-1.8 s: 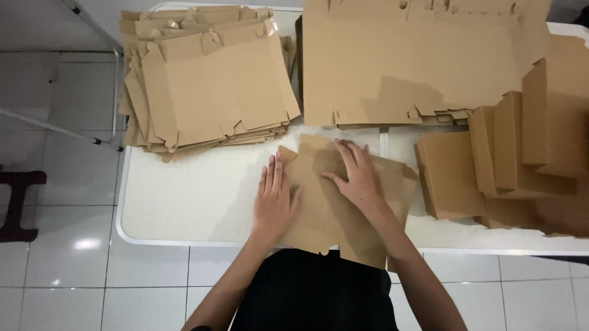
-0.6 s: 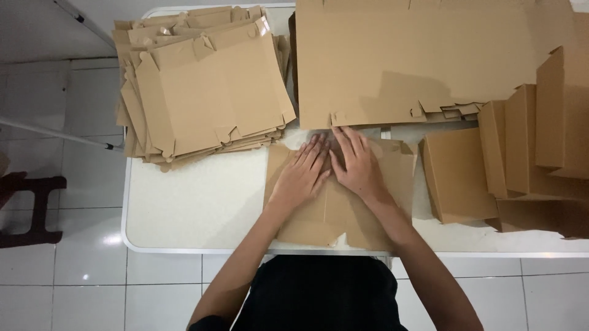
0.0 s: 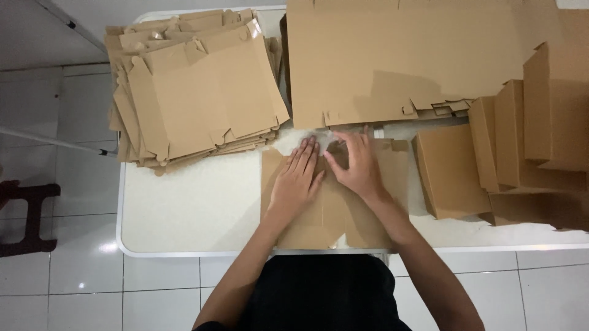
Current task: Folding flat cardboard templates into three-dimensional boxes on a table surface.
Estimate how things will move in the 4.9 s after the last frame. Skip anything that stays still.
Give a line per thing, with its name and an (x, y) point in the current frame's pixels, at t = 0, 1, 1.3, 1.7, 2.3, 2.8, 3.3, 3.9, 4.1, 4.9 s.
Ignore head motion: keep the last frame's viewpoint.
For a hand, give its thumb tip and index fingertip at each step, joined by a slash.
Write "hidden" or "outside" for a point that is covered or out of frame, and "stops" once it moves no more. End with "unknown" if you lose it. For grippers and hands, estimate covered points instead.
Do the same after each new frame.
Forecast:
brown cardboard box template: (335, 195) (333, 199) (332, 197) (327, 197) (327, 201) (323, 200) (321, 205) (306, 209) (302, 210) (322, 210)
left hand: (324, 173)/(318, 146) (317, 176)/(333, 160) (325, 177)/(330, 161) (351, 182)/(352, 153) (346, 185)/(345, 155) (317, 157)/(325, 144) (302, 159)/(307, 146) (294, 149)/(309, 135) (286, 142)/(300, 132) (286, 157)/(296, 152)
right hand: (326, 156)/(333, 140) (353, 165)/(364, 148) (354, 179)/(358, 159) (363, 171)/(361, 153) (363, 162)/(374, 142) (362, 168)/(374, 135) (351, 159)/(351, 134) (329, 166)/(320, 139) (361, 172)/(354, 158) (358, 180)/(354, 153)

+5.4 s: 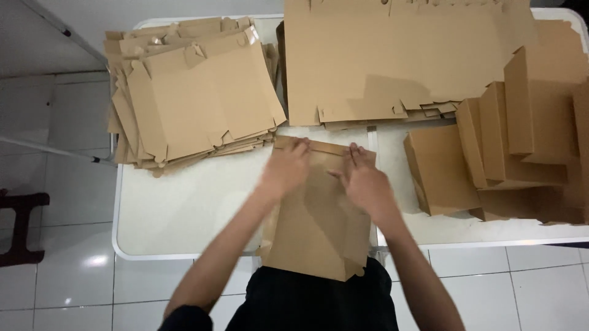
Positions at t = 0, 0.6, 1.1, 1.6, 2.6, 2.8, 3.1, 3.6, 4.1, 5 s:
brown cardboard box template: (319, 208) (321, 205) (327, 210) (324, 207) (336, 213) (335, 211) (327, 215) (321, 219) (334, 199) (334, 198)
left hand: (306, 162)/(308, 153) (323, 162)/(323, 144) (303, 142)/(306, 137) (312, 154)/(324, 148) (307, 180)/(303, 150) (301, 181)/(293, 152) (287, 184)/(277, 157) (281, 189)/(266, 169) (275, 191)/(286, 169) (281, 196)/(289, 188)
right hand: (337, 173)/(345, 148) (327, 167)/(332, 140) (345, 161)/(368, 128) (348, 169)/(360, 145) (319, 175)/(299, 165) (311, 173)/(297, 158) (313, 183)/(316, 154) (313, 170)/(304, 166) (315, 168)/(303, 163) (305, 185)/(304, 172)

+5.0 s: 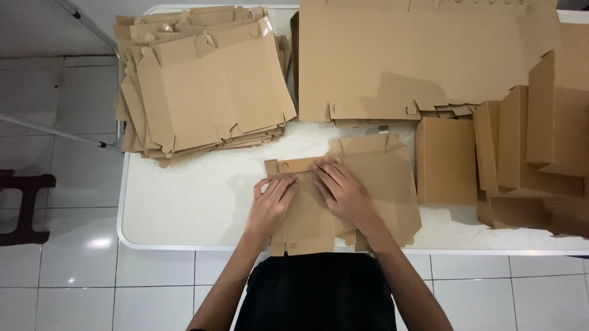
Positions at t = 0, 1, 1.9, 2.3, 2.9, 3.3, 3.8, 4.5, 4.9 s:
left hand: (288, 192)/(297, 185) (286, 184)/(288, 164) (288, 168)/(297, 160) (315, 190)/(309, 172) (310, 188)/(305, 173) (311, 187)/(304, 173) (329, 179)/(336, 157) (332, 179)/(340, 166) (330, 180)/(333, 167)
right hand: (314, 184)/(313, 170) (316, 182)/(317, 166) (342, 165)/(341, 151) (340, 170)/(341, 142) (344, 161)/(341, 142) (338, 175)/(332, 168) (347, 175)/(339, 173) (359, 156)/(368, 127) (356, 167)/(356, 149)

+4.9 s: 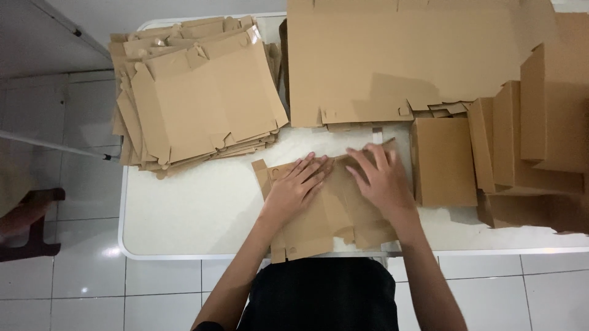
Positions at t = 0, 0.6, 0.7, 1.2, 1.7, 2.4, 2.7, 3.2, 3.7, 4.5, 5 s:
brown cardboard box template: (333, 200) (333, 198) (334, 198) (325, 203) (323, 203) (324, 203) (325, 204) (324, 207) (314, 202) (342, 204) (335, 212)
left hand: (325, 184)/(328, 172) (340, 188)/(344, 165) (340, 188)/(343, 165) (338, 197)/(340, 176) (339, 196)/(341, 170) (339, 196)/(342, 170) (340, 197)/(341, 171) (341, 197)/(336, 168) (325, 168)/(326, 152) (294, 166)/(282, 139) (293, 170)/(299, 162)
right hand: (351, 171)/(350, 152) (347, 185)/(349, 164) (353, 176)/(352, 161) (357, 153)/(381, 125) (360, 150)/(371, 140) (369, 148)/(365, 141) (358, 148)/(364, 145) (361, 151)/(363, 144) (364, 169)/(370, 147) (338, 151)/(335, 149) (322, 185)/(317, 158)

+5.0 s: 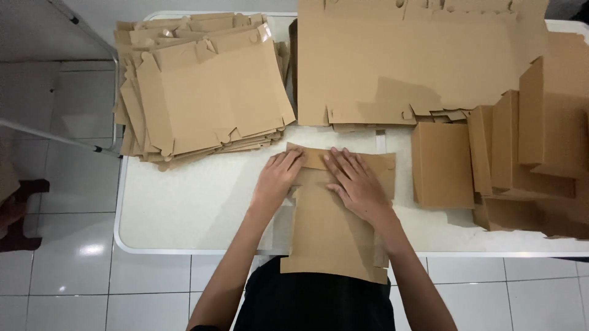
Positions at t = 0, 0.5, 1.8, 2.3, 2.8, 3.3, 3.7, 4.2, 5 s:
brown cardboard box template: (338, 211) (336, 210) (339, 219) (337, 216) (337, 217) (336, 214) (336, 215) (328, 209) (351, 192)
left hand: (297, 169)/(303, 161) (295, 185)/(303, 158) (307, 159)/(308, 155) (306, 151)/(305, 153) (309, 156)/(307, 150) (294, 166)/(300, 165) (291, 156)/(295, 154) (283, 176)/(267, 160) (275, 189)/(261, 177)
right hand: (327, 184)/(323, 158) (338, 178)/(343, 151) (373, 165)/(370, 157) (368, 157)/(363, 155) (372, 162)/(373, 150) (385, 163)/(377, 158) (384, 154)/(386, 148) (366, 179)/(381, 169) (389, 170)/(398, 148)

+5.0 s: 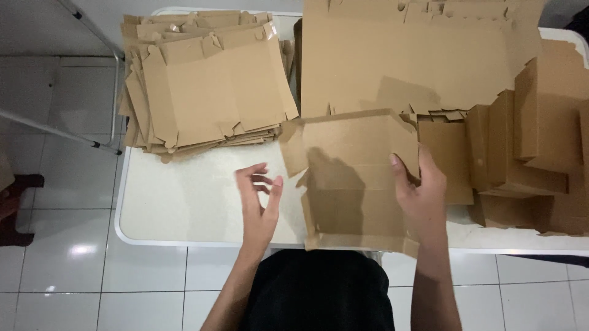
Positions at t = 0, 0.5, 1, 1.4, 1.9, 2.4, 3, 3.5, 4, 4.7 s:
brown cardboard box template: (354, 182) (334, 198) (320, 214) (302, 212) (307, 221) (309, 207) (303, 216) (299, 215) (298, 212) (295, 209)
left hand: (280, 178)/(266, 167) (320, 155)/(333, 165) (319, 166)/(336, 175) (339, 179)/(334, 183) (353, 203)/(355, 182) (345, 184)/(346, 178) (338, 193)/(340, 188) (339, 182)/(342, 167) (338, 176)/(341, 158) (336, 170)/(337, 152)
right hand: (392, 160)/(401, 140) (355, 198)/(345, 175) (330, 217)/(335, 183) (330, 228)/(331, 193) (359, 176)/(359, 172) (375, 175)/(373, 181) (355, 188)/(361, 192) (352, 187)/(360, 192) (351, 180)/(356, 186) (354, 175)/(355, 181)

